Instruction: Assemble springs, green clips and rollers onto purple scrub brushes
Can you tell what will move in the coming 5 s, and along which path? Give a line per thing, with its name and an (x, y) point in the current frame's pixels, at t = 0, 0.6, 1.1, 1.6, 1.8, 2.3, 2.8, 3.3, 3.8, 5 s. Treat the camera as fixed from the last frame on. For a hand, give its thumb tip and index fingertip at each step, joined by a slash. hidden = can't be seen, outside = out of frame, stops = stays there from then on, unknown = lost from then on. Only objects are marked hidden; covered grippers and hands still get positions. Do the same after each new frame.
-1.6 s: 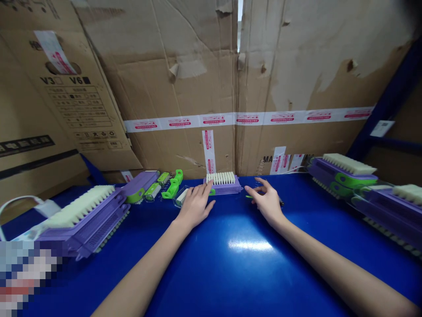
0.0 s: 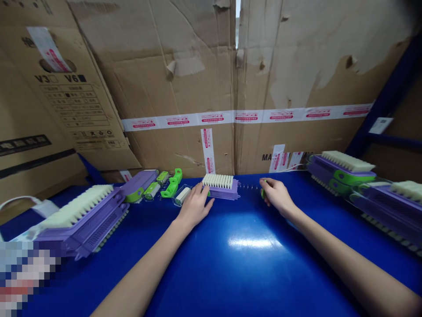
purple scrub brush: (220, 187) (224, 189) (227, 190) (230, 196) (230, 199) (230, 196) (229, 187) stops
green slotted clip: (263, 194) (264, 198) (261, 204) (256, 199) (256, 196) (255, 188) (253, 178) (232, 198) (232, 195) (231, 193)
metal coil spring: (249, 187) (251, 192) (250, 197) hidden hidden hidden hidden hidden hidden hidden
left hand: (211, 198)/(210, 191) (213, 200)/(214, 192) (214, 200)/(215, 193) (224, 204)/(215, 194) (230, 211)/(217, 187) (229, 210)/(218, 189) (230, 207)/(216, 185) (228, 204)/(234, 192) (227, 202)/(233, 190) (229, 205)/(236, 194)
right hand: (260, 181)/(257, 180) (255, 184)/(252, 185) (250, 188)/(249, 191) (251, 186)/(248, 183) (248, 187)/(245, 184) (248, 184)/(249, 179) (248, 186)/(254, 165) (240, 203)/(232, 186) (241, 201)/(235, 183) (241, 200)/(236, 181)

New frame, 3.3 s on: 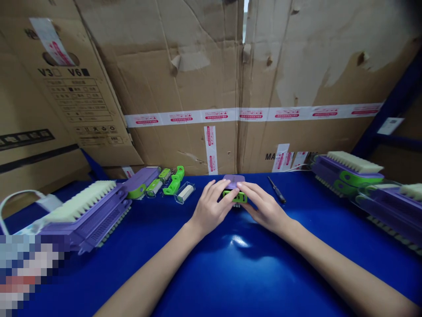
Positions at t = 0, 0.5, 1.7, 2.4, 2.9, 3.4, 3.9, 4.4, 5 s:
purple scrub brush: (234, 187) (233, 187) (235, 186) (237, 186) (239, 185) (240, 185) (245, 179) stops
green slotted clip: (235, 196) (236, 194) (235, 192) (239, 187) (241, 186) (242, 184) (251, 176) stops
white roller in green holder: (186, 192) (186, 192) (186, 192) (186, 192) hidden hidden hidden (195, 189) hidden
clear plastic roller cover: (185, 194) (185, 194) (185, 194) (185, 194) hidden hidden hidden (199, 186) (197, 185)
left hand: (231, 202)/(238, 190) (230, 201)/(236, 189) (232, 204)/(240, 193) (217, 197)/(230, 187) (203, 183)/(202, 174) (198, 189)/(195, 185) (194, 190)/(194, 182) (197, 180)/(201, 181) unknown
right hand: (244, 202)/(237, 185) (245, 200)/(239, 182) (244, 199)/(240, 179) (247, 195)/(246, 174) (249, 194)/(248, 173) (249, 193)/(249, 172) (254, 186)/(261, 167) stops

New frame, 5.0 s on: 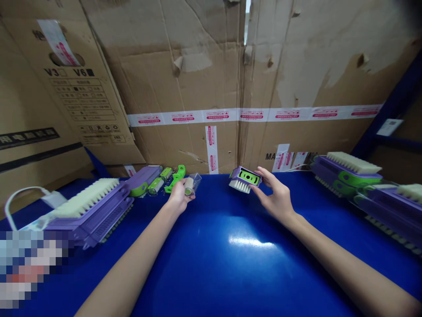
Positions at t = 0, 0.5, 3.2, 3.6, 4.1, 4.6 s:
purple scrub brush: (244, 180) (243, 181) (232, 184) (233, 186) (234, 191) (235, 192)
green slotted clip: (249, 177) (248, 178) hidden (233, 199) hidden hidden
white roller in green holder: hidden hidden (232, 203) (222, 201) (217, 196) (218, 192)
clear plastic roller cover: (198, 184) (197, 183) (189, 190) stops

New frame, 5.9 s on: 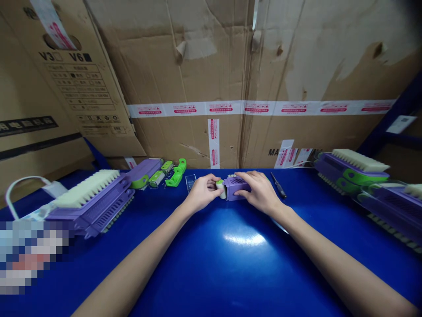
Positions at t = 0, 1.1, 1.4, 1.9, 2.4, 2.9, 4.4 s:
purple scrub brush: (237, 188) (241, 182) (240, 182) (238, 183) (243, 179) stops
white roller in green holder: (221, 188) (224, 185) (223, 185) (221, 185) (228, 181) (226, 182) (225, 185)
left hand: (225, 192)/(221, 183) (225, 179)/(229, 182) (224, 178)/(228, 181) (215, 168)/(220, 182) (223, 180)/(222, 173) (227, 189)/(227, 170) (204, 184)/(195, 174)
right hand: (236, 191)/(235, 174) (239, 186)/(240, 168) (238, 186)/(240, 170) (237, 186)/(239, 166) (242, 183)/(245, 165) (240, 186)/(242, 167) (241, 187)/(241, 170)

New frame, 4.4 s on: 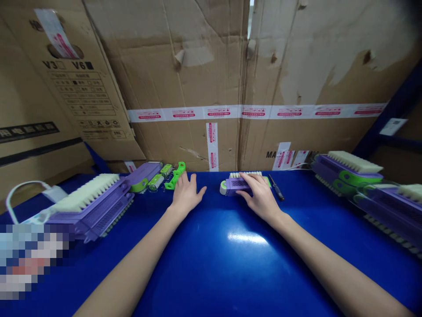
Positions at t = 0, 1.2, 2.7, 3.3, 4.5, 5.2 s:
purple scrub brush: (240, 183) (232, 191) (236, 191) (234, 189) (233, 193) (233, 194)
white roller in green holder: (224, 188) (216, 192) (216, 189) (215, 184) (211, 190) (212, 190)
clear plastic roller cover: hidden (202, 183) (206, 188) (207, 188) (208, 191) (210, 191)
left hand: (203, 186)/(194, 176) (206, 192)/(206, 173) (209, 195)/(210, 173) (212, 202)/(210, 172) (219, 207)/(213, 174) (225, 208)/(216, 177)
right hand: (239, 190)/(238, 173) (237, 199)/(227, 182) (239, 199)/(241, 172) (239, 197)/(234, 176) (235, 203)/(234, 178) (235, 205)/(234, 179)

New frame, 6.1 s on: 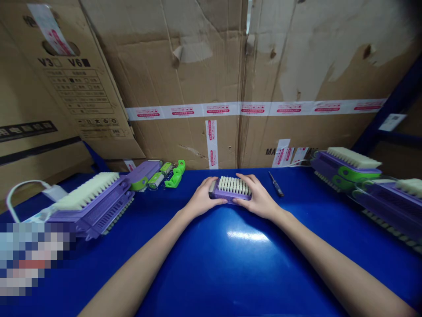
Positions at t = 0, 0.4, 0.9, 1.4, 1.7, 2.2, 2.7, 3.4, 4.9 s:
right hand: (235, 199)/(235, 173) (235, 199)/(236, 173) (238, 198)/(240, 169) (237, 197)/(240, 168) (237, 196)/(241, 167) (236, 194)/(242, 165) (238, 191)/(245, 165) (239, 189)/(248, 165) (253, 173)/(251, 165)

